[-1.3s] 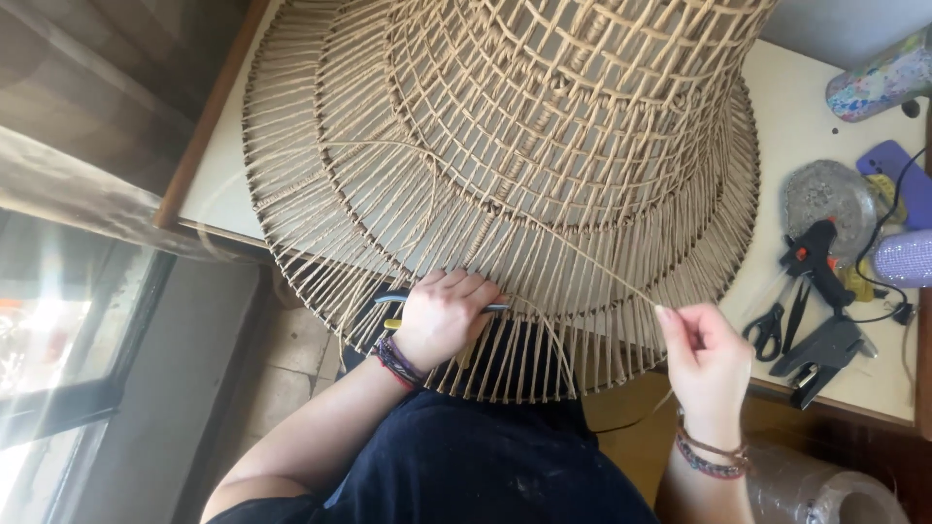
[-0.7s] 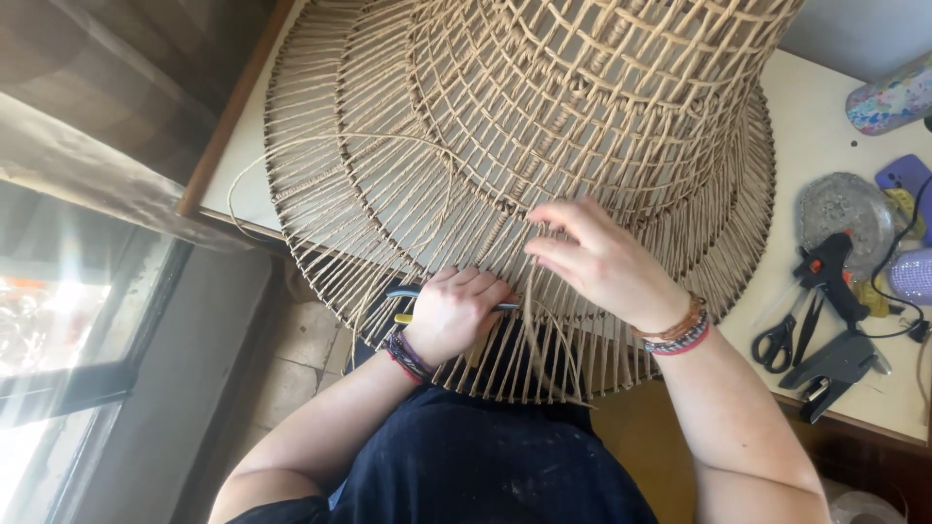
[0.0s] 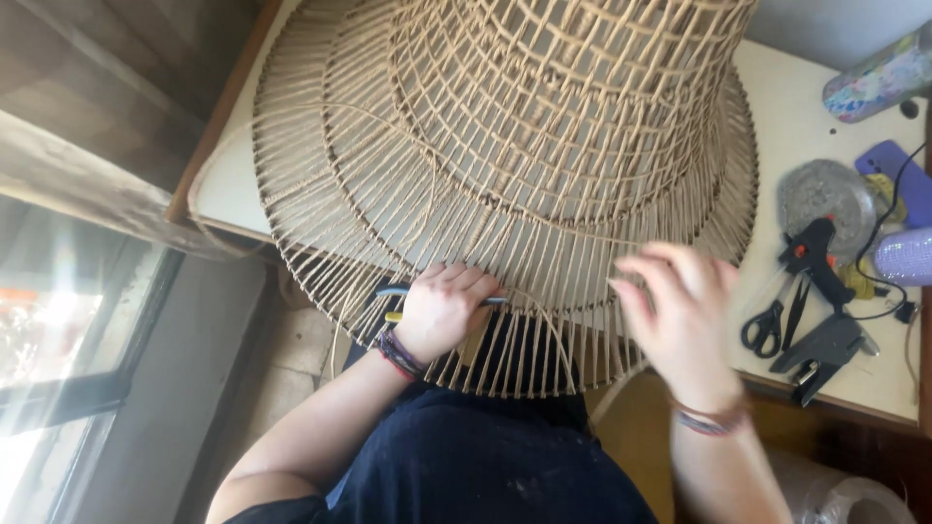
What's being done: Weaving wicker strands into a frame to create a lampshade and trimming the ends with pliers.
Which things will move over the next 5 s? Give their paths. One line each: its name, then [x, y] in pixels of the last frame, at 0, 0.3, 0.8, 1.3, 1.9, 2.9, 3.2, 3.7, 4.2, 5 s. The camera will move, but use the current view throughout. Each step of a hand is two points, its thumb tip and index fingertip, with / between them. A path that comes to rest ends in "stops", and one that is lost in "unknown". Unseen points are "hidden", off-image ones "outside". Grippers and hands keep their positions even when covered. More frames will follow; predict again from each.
long tan wicker strand: [536, 220] [521, 216] [503, 209] [536, 220] [523, 213] [507, 203] [505, 201] stops
right hand: [611, 279]/[621, 261] [536, 231]/[560, 220] [515, 214]/[539, 206] [713, 307]/[730, 309] [580, 288]/[620, 232] [555, 249]/[574, 236] [580, 252]/[599, 260] [514, 204]/[533, 214] [639, 273]/[658, 259] [516, 234]/[533, 215]

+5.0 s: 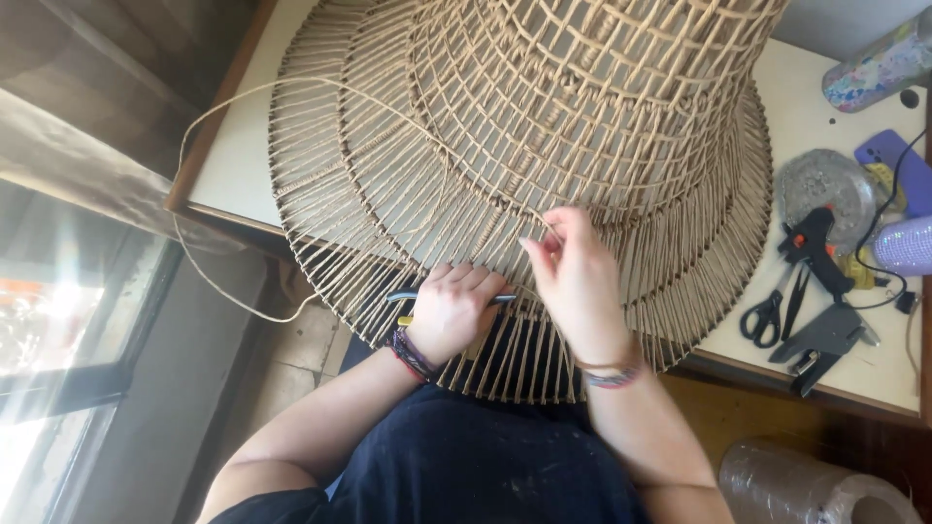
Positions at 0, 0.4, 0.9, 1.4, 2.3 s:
long tan wicker strand: [513, 204] [523, 211] stops
right hand: [527, 240]/[545, 222] [672, 293]/[682, 300] [663, 310]/[674, 330] [628, 259]/[638, 272] [583, 262]/[607, 240]

